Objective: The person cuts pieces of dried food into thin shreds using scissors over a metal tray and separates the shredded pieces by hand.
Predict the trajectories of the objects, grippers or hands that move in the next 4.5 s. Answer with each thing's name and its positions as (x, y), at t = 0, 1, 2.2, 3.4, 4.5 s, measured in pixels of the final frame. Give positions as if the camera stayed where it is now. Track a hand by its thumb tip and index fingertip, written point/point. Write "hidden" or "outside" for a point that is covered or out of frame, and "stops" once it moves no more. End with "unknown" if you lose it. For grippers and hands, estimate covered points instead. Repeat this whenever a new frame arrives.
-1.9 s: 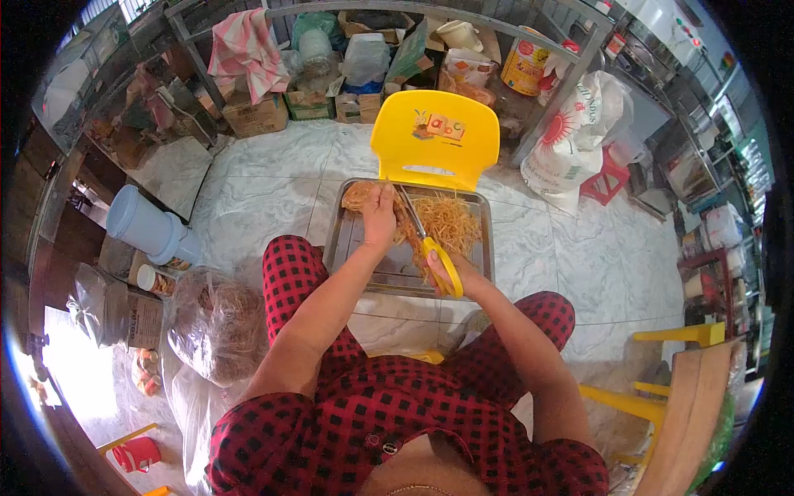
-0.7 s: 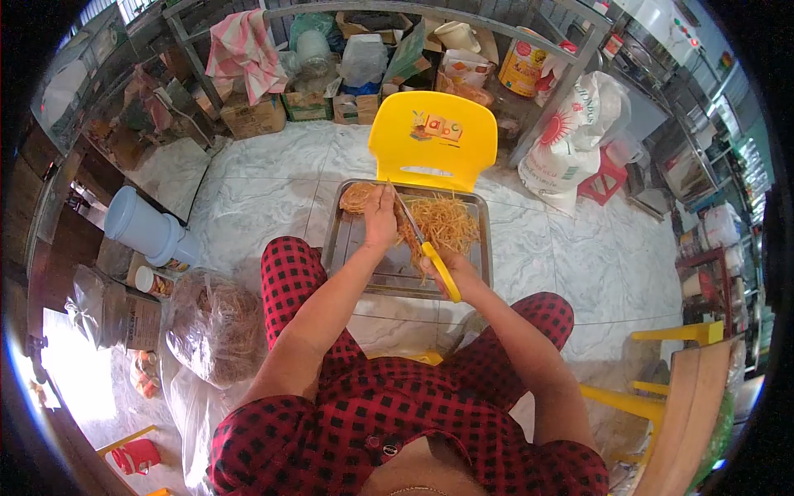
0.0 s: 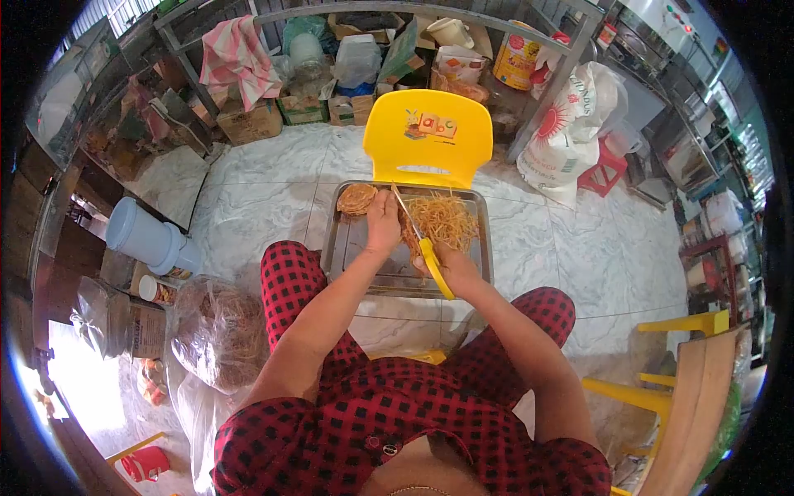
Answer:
left hand: (392, 194)/(395, 204) (400, 199)/(409, 204) (385, 187)/(388, 194) (396, 195)/(399, 205) (405, 206)/(411, 213)

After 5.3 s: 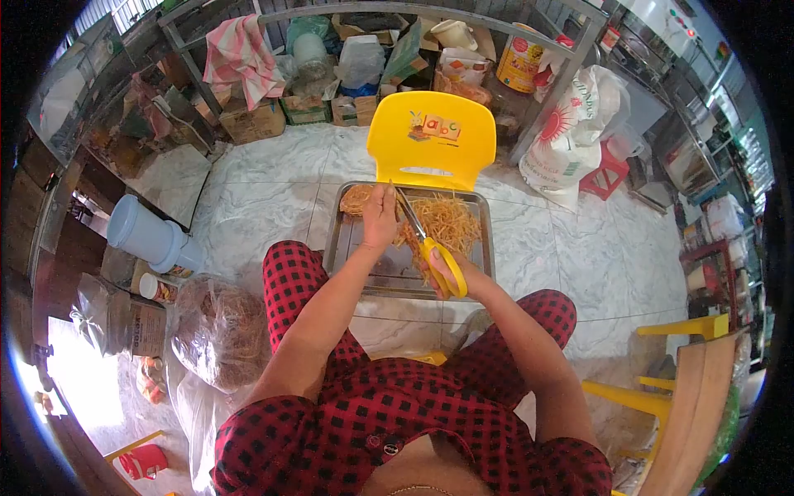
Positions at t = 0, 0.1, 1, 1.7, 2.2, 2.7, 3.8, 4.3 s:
yellow-handled scissors: (427, 243) (427, 243) (429, 244) (430, 244) (429, 244) (434, 248) (549, 233) (491, 212)
thin dried food slice: (397, 206) (396, 205) (400, 208) (407, 213) (406, 212) (414, 223) hidden hidden
left hand: (392, 189)/(396, 196) (390, 188)/(394, 190) (397, 194)/(396, 202) (401, 200)/(400, 206) (400, 198)/(399, 203) (413, 217)/(411, 225) (440, 262)/(443, 253) (363, 199)/(357, 188)
right hand: (429, 249)/(428, 270) (431, 248)/(429, 269) (428, 250)/(432, 271) (423, 260)/(431, 263) (422, 259)/(426, 251) (428, 261)/(433, 263) (554, 244)/(528, 250) (491, 220)/(477, 237)

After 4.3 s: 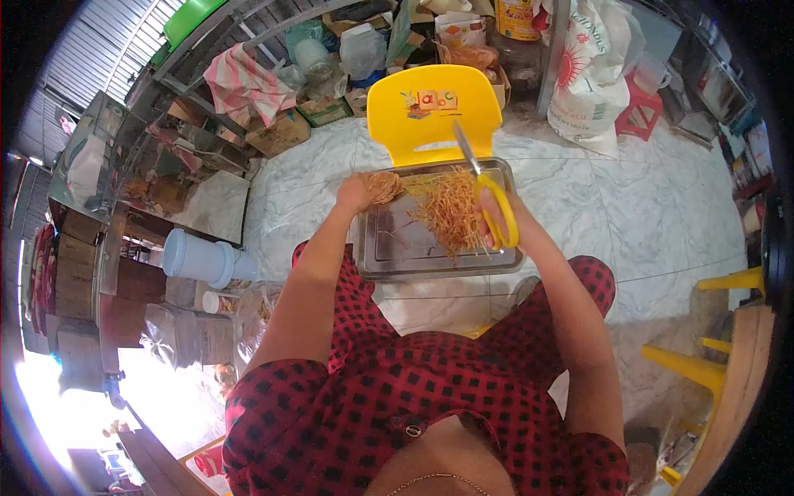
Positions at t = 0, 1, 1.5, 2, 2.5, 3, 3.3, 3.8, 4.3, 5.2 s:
yellow-handled scissors: (483, 181) (452, 220) (412, 204) (403, 209) (403, 213) (400, 213) (399, 213) (399, 216) (400, 205) (461, 171)
round dried food slice: (381, 186) (381, 186) (384, 187) (382, 184) (382, 183) (382, 184) (379, 183) (365, 169) (344, 149) (437, 190)
left hand: (378, 189)/(372, 179) (376, 196)/(368, 187) (382, 199)/(372, 185) (379, 198)/(367, 179) (376, 194)/(365, 180) (376, 194)/(370, 184) (373, 194)/(369, 189) (355, 176)/(356, 177) (333, 150)/(338, 151) (422, 208)/(431, 202)
right hand: (480, 191)/(476, 210) (462, 229)/(474, 232) (407, 206)/(417, 228) (402, 199)/(407, 234) (403, 203)/(405, 237) (400, 202)/(403, 236) (398, 204)/(402, 237) (398, 205)/(403, 237) (401, 203)/(406, 226) (451, 198)/(444, 184)

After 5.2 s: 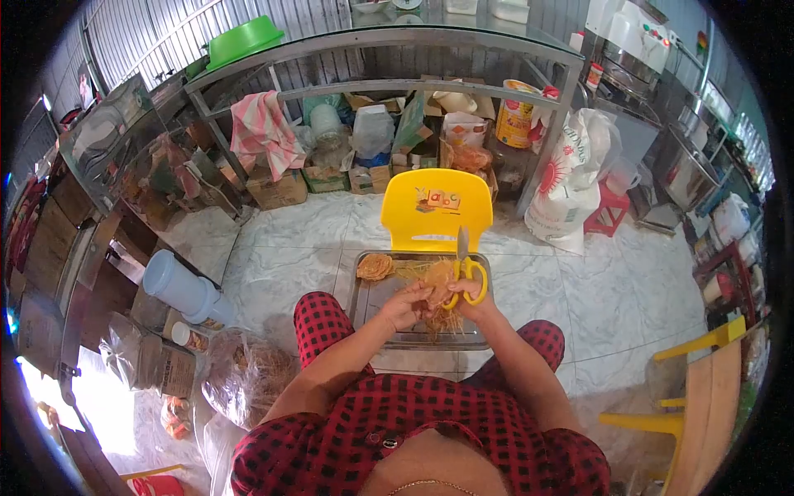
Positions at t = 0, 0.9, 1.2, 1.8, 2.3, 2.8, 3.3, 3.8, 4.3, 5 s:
yellow-handled scissors: (463, 264) (455, 277) (441, 302) (435, 308) (436, 281) (439, 283) (444, 281) (446, 294) stops
round dried food slice: (439, 277) (405, 270) (402, 268) (406, 272) (402, 256) (407, 259) (418, 269) (411, 267) (418, 270) (423, 275)
left hand: (428, 290)/(435, 286) (401, 263)/(404, 259) (404, 262)/(405, 260) (409, 268)/(408, 263) (405, 251)/(405, 245) (410, 253)/(411, 251) (421, 265)/(423, 264) (414, 261)/(413, 258) (423, 266)/(424, 262) (426, 269)/(427, 267)
right hand: (452, 285)/(447, 273) (440, 301)/(445, 292) (436, 320)/(437, 316) (431, 319)/(431, 323) (435, 286)/(436, 304) (437, 287)/(439, 302) (441, 284)/(442, 302) (443, 299)/(441, 314) (446, 305)/(452, 319) (447, 301)/(448, 313)

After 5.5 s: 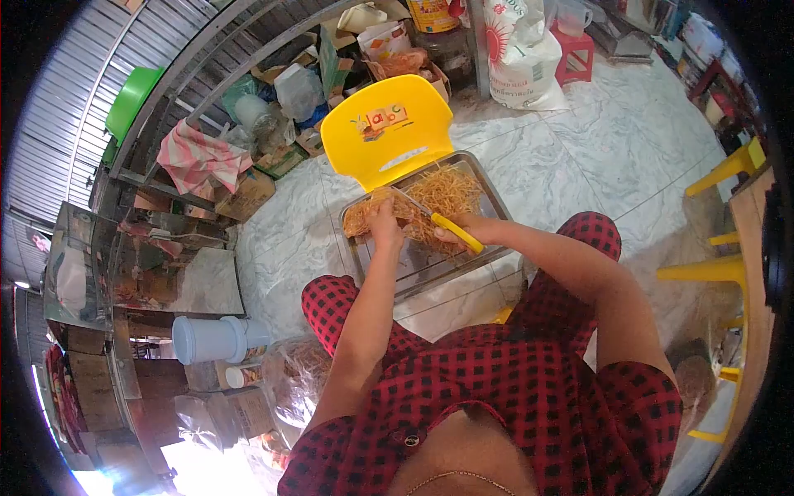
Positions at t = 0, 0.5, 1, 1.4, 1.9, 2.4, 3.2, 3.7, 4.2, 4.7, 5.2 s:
round dried food slice: (388, 203) (392, 204) (402, 208) (392, 205) (391, 203) (403, 206) (410, 212) (408, 211) (389, 206) stops
left hand: (388, 195)/(389, 193) (393, 198)/(394, 195) (406, 202)/(407, 200) (391, 198)/(392, 197) (391, 197)/(393, 196) (405, 199)/(407, 198) (411, 204)/(413, 203) (407, 205)/(409, 202) (386, 200)/(388, 198) stops

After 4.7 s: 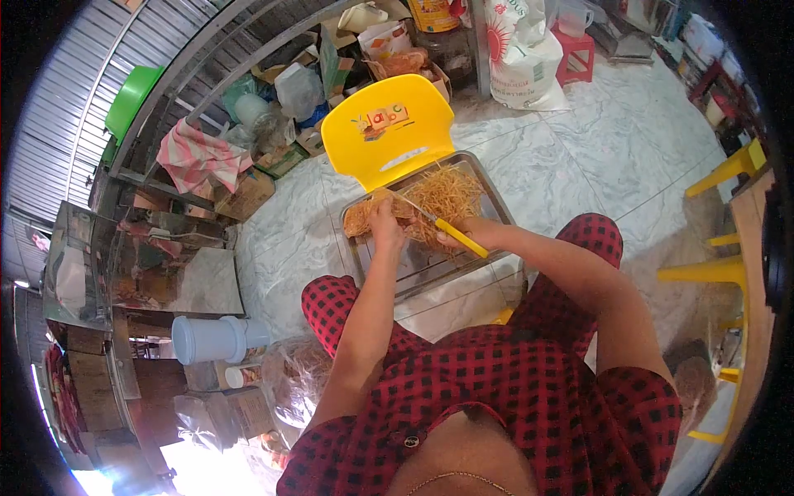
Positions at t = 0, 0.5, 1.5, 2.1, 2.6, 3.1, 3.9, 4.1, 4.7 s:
round dried food slice: (390, 203) (389, 204) (407, 207) (415, 210) (384, 202) (387, 202) (405, 207) (404, 207) (417, 211)
left hand: (387, 196)/(392, 194) (389, 195)/(394, 194) (412, 203)/(414, 201) (418, 204)/(423, 207) (382, 193)/(388, 193) (387, 194)/(395, 194) (407, 199)/(414, 202) (405, 199)/(413, 202) (416, 204)/(421, 204)

